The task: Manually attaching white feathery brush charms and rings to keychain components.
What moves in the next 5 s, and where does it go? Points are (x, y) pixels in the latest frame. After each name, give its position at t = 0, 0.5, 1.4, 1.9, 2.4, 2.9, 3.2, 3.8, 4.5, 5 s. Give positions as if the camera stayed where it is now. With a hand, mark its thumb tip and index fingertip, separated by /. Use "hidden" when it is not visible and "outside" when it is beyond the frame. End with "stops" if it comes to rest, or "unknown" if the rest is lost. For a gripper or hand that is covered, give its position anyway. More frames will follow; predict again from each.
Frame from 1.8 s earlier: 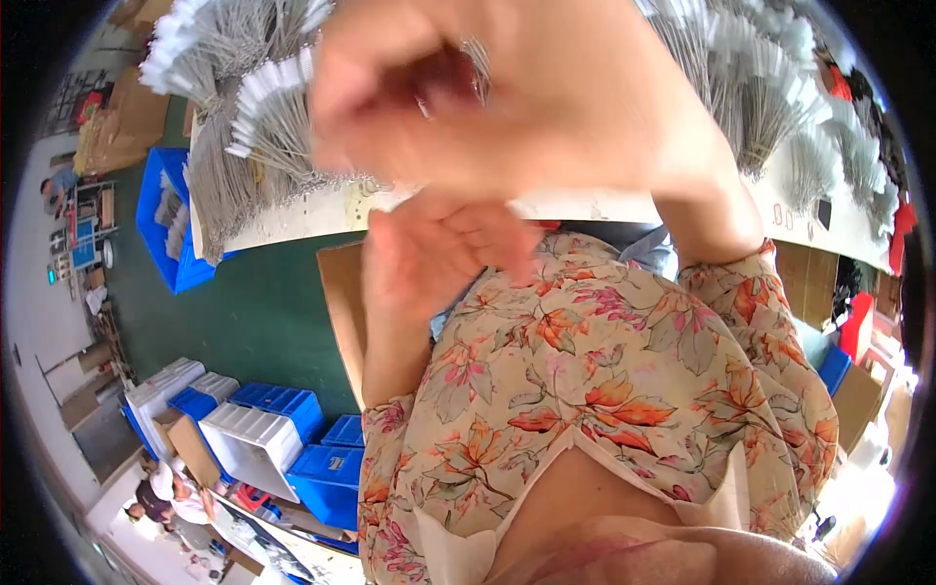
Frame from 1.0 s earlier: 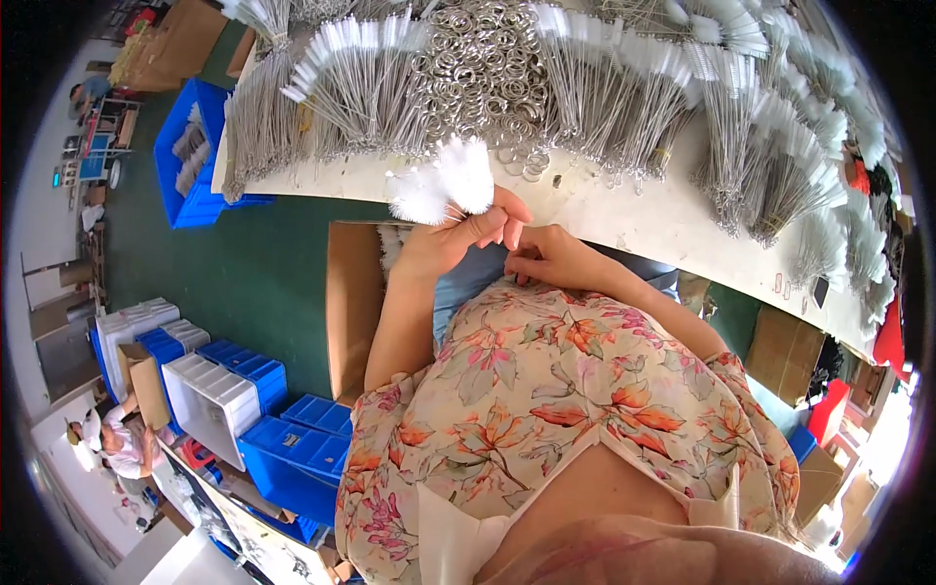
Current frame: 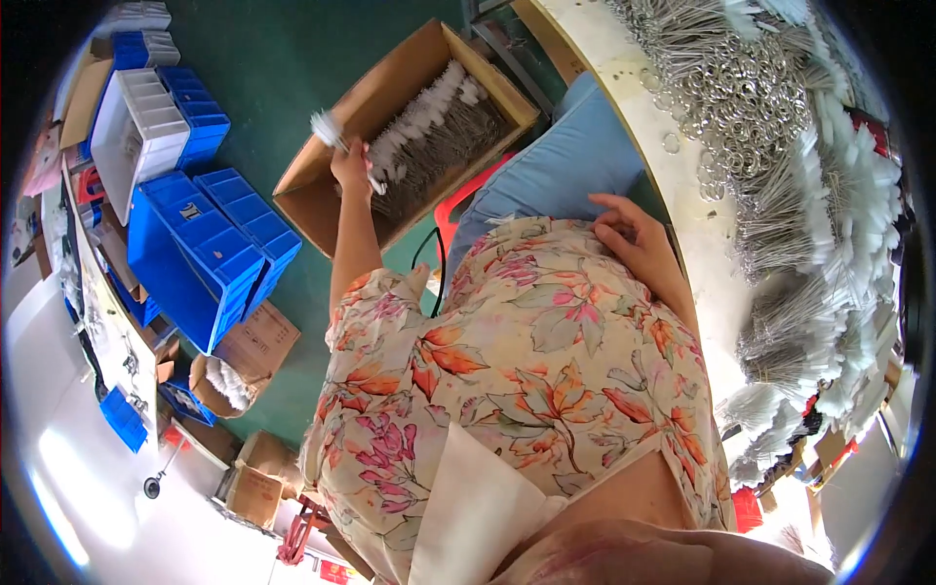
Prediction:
bunch of white wire brushes: hidden hidden hidden hidden hidden hidden hidden (853, 218) (750, 347) (739, 339)
left hand: (355, 139)/(356, 140) (299, 162)/(299, 163) unknown
right hand: (600, 229)/(595, 200) (608, 232)/(599, 209) (874, 175)/(874, 172) unknown

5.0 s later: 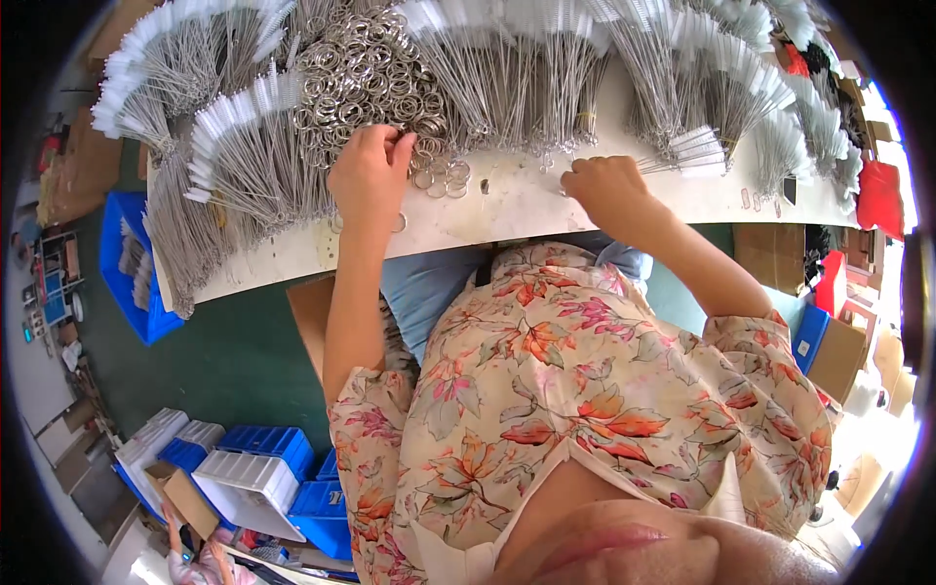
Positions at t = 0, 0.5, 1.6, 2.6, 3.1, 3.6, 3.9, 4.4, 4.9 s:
bunch of white wire brushes: (665, 161) hidden (591, 144) (587, 182) (563, 187) stops
metal key ring: hidden (445, 139) (441, 176) (459, 205) (498, 222) stops
small bunch of thin white wire brushes: hidden hidden hidden hidden (220, 103) (153, 205) (144, 212) (123, 210) (139, 195)
left hand: (411, 136)/(401, 135) (429, 137)/(437, 143) (434, 184)/(429, 141) (315, 122)/(305, 110) (229, 133)/(224, 142) (180, 225)/(173, 235) (164, 228)/(163, 235) (136, 236)/(134, 232) (149, 223)/(157, 217)
right hand: (563, 196)/(567, 190) (485, 140)/(474, 139) (474, 205)/(467, 195) (488, 208)/(474, 200) (464, 42)/(479, 33) (531, 26)/(536, 24) (755, 51)/(736, 47) (704, 70)/(705, 71) (793, 174)/(786, 186)

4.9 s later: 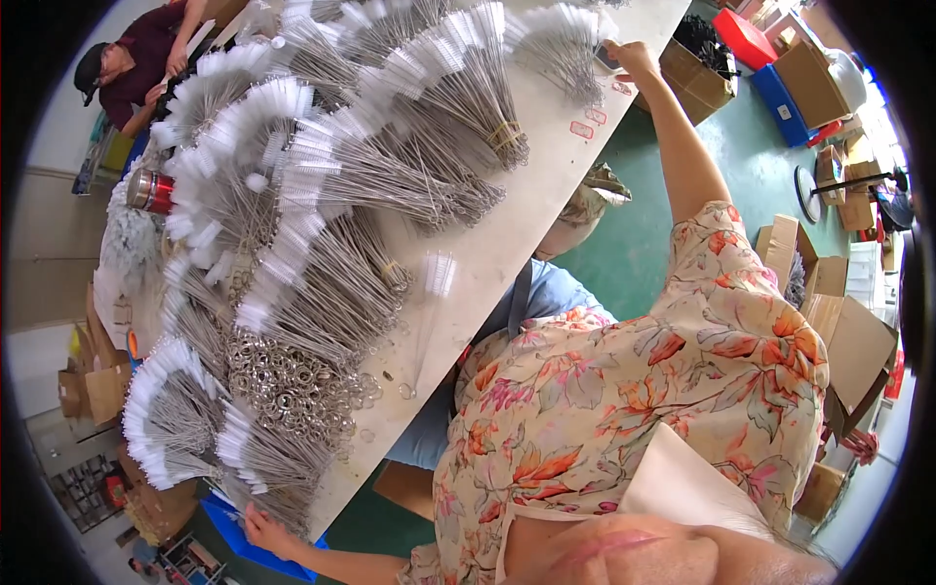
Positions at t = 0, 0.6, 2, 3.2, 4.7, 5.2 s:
bunch of white wire brushes: (430, 307) (430, 307) (430, 307) hidden (360, 440) (374, 525)
metal key ring: (407, 390) (407, 390) hidden (364, 425) (330, 479) (349, 547)
small bunch of thin white wire brushes: (228, 500) (230, 480) (383, 405) (396, 404) hidden hidden
left hand: (247, 511)/(249, 504) (246, 489)/(250, 479) (416, 417)/(337, 358) (367, 420)/(359, 409) (319, 466)/(320, 449) (339, 546)/(342, 537)
right hand: (601, 41)/(610, 54) (557, 7)/(567, 11) (383, 400)/(382, 398) (397, 403)/(400, 401) (342, 455)/(337, 453) (377, 427)/(372, 424)

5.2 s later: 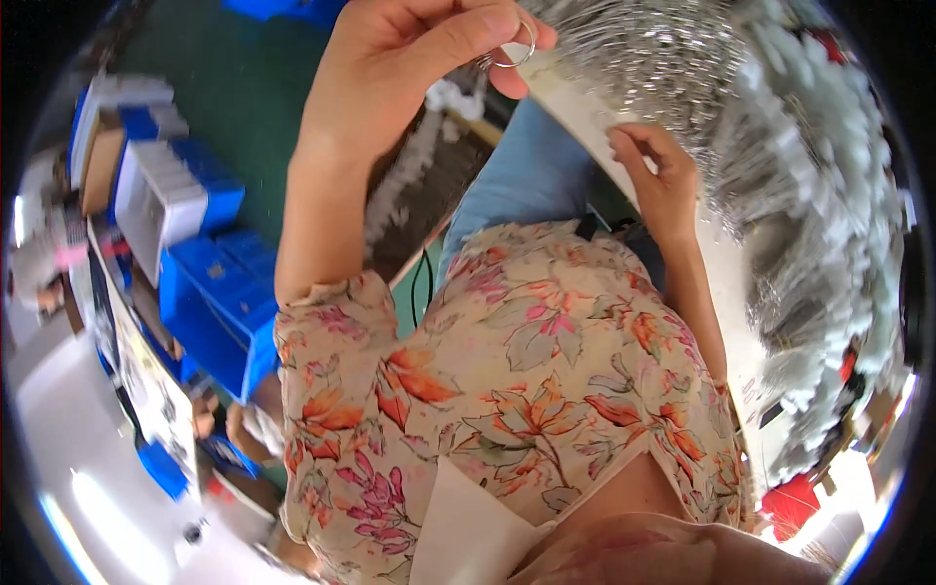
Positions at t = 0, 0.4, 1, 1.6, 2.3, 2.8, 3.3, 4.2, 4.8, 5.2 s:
bunch of white wire brushes: (465, 91) (386, 187) hidden hidden hidden hidden hidden hidden hidden hidden
bunch of white wire brushes: hidden hidden hidden hidden hidden hidden hidden outside (681, 28) (804, 55)
left hand: (480, 13)/(503, 29) (450, 179)/(449, 172) (351, 85)/(348, 77) outside outside outside unknown
right hand: (615, 140)/(615, 131) (598, 163)/(600, 158) (618, 164)/(619, 158) (826, 101)/(825, 101) unknown

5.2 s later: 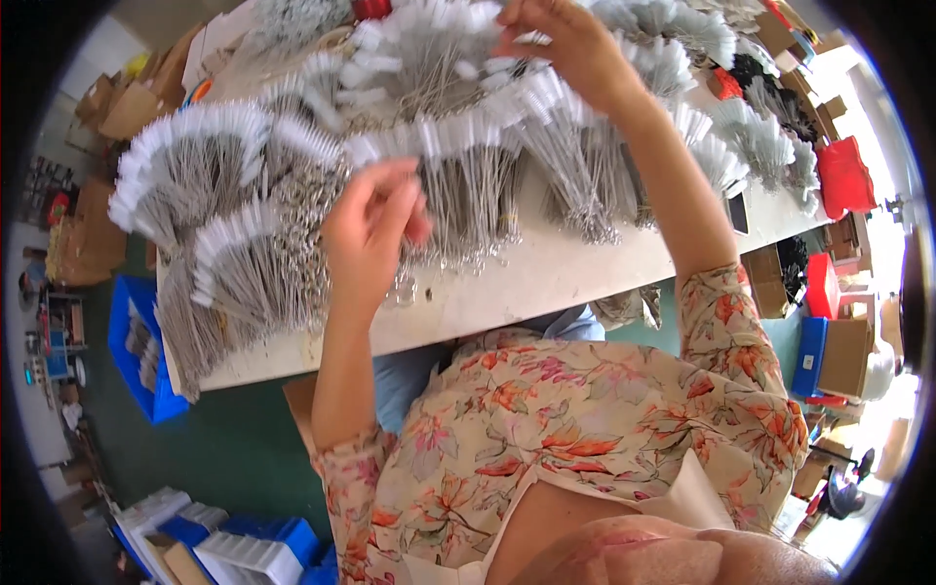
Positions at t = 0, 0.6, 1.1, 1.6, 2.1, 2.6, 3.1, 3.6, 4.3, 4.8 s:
bunch of white wire brushes: (319, 149) (488, 303) (550, 261) (602, 225) (397, 312) (511, 256) (403, 278) (400, 288) stops
metal key ring: hidden (358, 328) (358, 328) (359, 326) (384, 298) (395, 311) (384, 306) (389, 296) stops
left hand: (409, 188)/(412, 172) (476, 274)/(476, 262) (474, 325)/(467, 308) (373, 333)/(364, 325) (377, 293)/(379, 289) (396, 312)/(395, 288) (390, 314)/(379, 283) (390, 304)/(383, 273) (392, 312)/(388, 283) (388, 310)/(379, 276)
right hand: (526, 7)/(513, 20) (486, 197)/(465, 204) (491, 315)/(497, 315) (516, 291)/(521, 291) (407, 311)/(402, 311) (426, 332)/(416, 326) (416, 286)/(406, 283) (415, 291)/(406, 281) (414, 288)/(405, 283) (414, 285)/(404, 292)

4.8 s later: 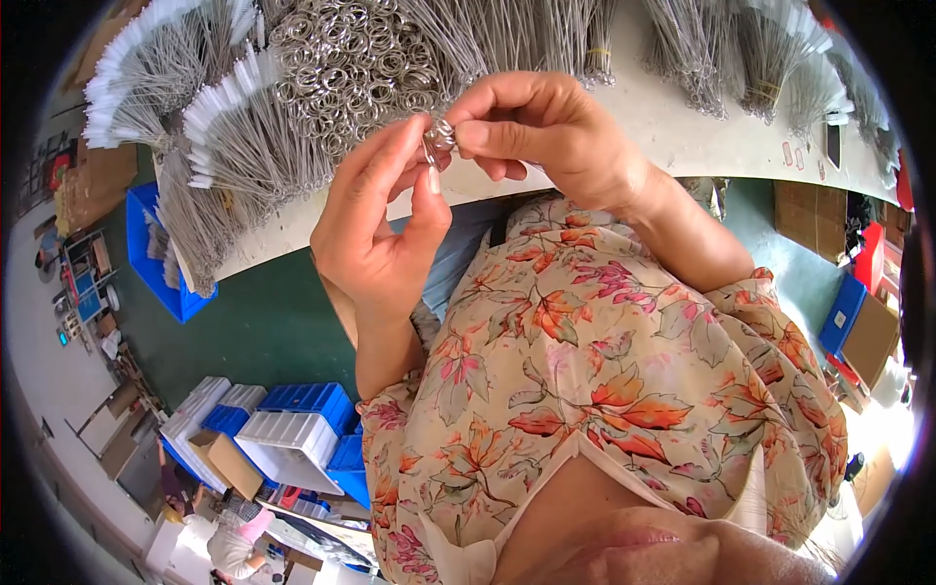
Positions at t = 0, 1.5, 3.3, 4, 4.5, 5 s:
bunch of white wire brushes: (443, 136) (439, 138) (463, 197) (598, 130) (573, 119) (573, 119)
metal key ring: (436, 152) (440, 166) (448, 180) (441, 153) (482, 150) (482, 150)
left hand: (425, 170)/(408, 121) (433, 178)/(423, 140) (439, 193)/(428, 148) (431, 160)/(422, 120) (262, 110)/(254, 119) (259, 98)/(254, 108)
right hand: (466, 133)/(449, 143) (458, 146)/(454, 143) (478, 196)/(469, 191) (482, 158)/(477, 150) (514, 77)/(510, 63) outside

